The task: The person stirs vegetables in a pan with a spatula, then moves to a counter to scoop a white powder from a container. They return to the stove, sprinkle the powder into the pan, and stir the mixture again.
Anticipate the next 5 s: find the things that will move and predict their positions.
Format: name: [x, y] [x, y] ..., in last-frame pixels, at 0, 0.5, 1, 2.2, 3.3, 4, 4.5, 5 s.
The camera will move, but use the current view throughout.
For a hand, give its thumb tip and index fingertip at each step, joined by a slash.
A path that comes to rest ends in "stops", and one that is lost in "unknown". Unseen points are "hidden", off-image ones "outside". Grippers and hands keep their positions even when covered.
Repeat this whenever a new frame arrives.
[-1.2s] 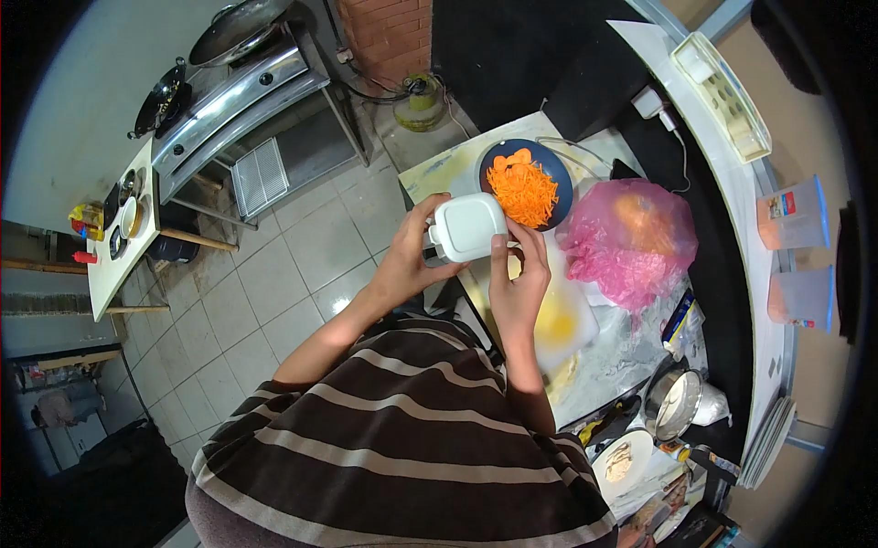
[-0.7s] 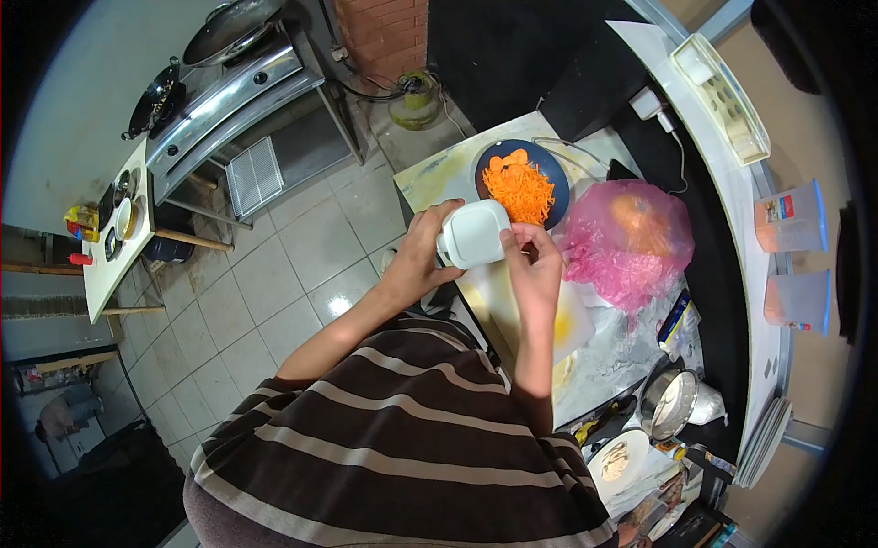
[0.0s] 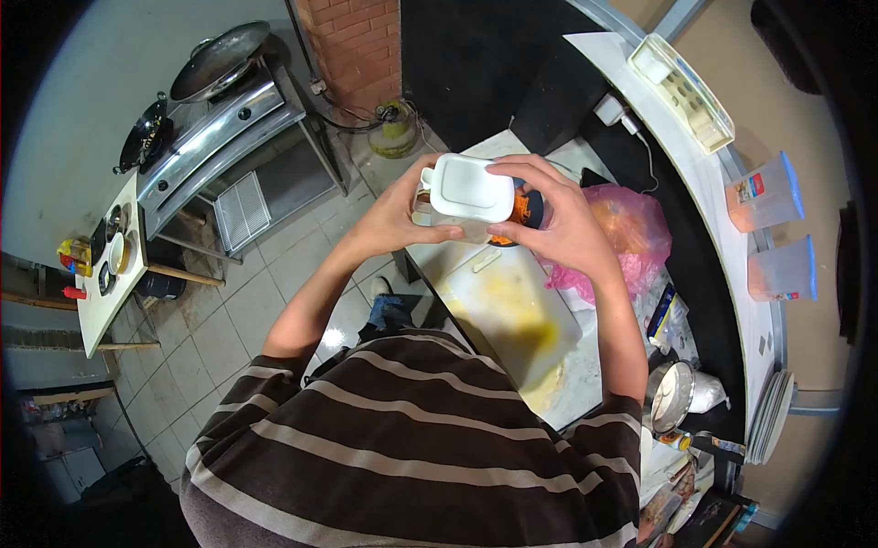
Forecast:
clear seasoning container with white hinged lid: [464, 199] [454, 210] [486, 216] [536, 257] [466, 238] [543, 264] [533, 253] [263, 202]
small white plastic spoon: hidden hidden [504, 234] hidden hidden [550, 268] [406, 224] [256, 187]
left hand: [461, 235]/[457, 162] [460, 249]/[440, 178] [501, 261]/[480, 183] [536, 308]/[542, 220] [476, 280]/[452, 203] [536, 299]/[537, 223] [531, 288]/[525, 212] [292, 231]/[233, 181]
right hand: [496, 230]/[495, 172] [477, 239]/[461, 187] [498, 182]/[487, 143] [545, 282]/[535, 273] [482, 270]/[473, 263] [573, 291]/[568, 275] [565, 276]/[559, 256] [281, 196]/[268, 182]

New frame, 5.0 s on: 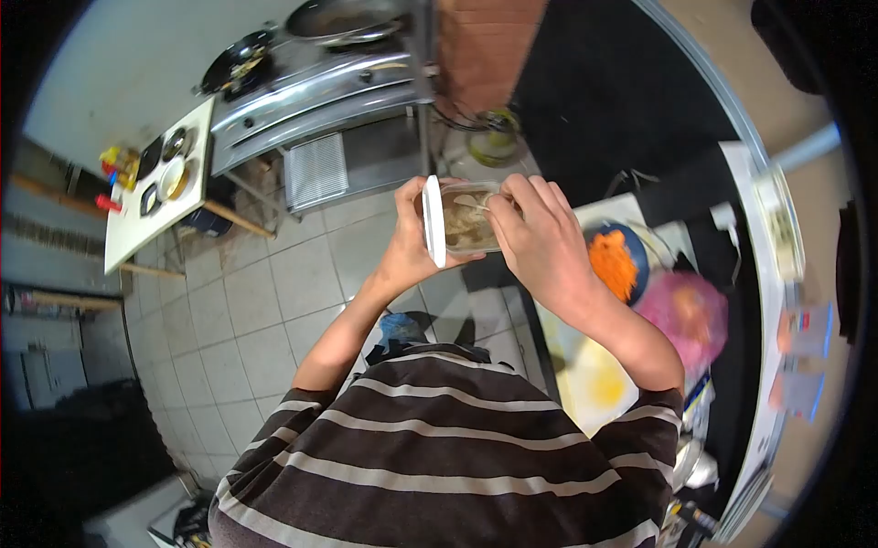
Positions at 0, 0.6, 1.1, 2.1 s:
clear seasoning container with white hinged lid: [464, 219] [192, 159] [175, 103] [196, 59]
small white plastic spoon: [477, 205] [190, 149] [178, 99] [196, 51]
left hand: [482, 260]/[435, 180] [217, 172]/[169, 151] [192, 108]/[156, 100] [204, 68]/[183, 57]
right hand: [507, 229]/[500, 209] [203, 149]/[195, 144] [184, 100]/[182, 95] [200, 43]/[204, 44]

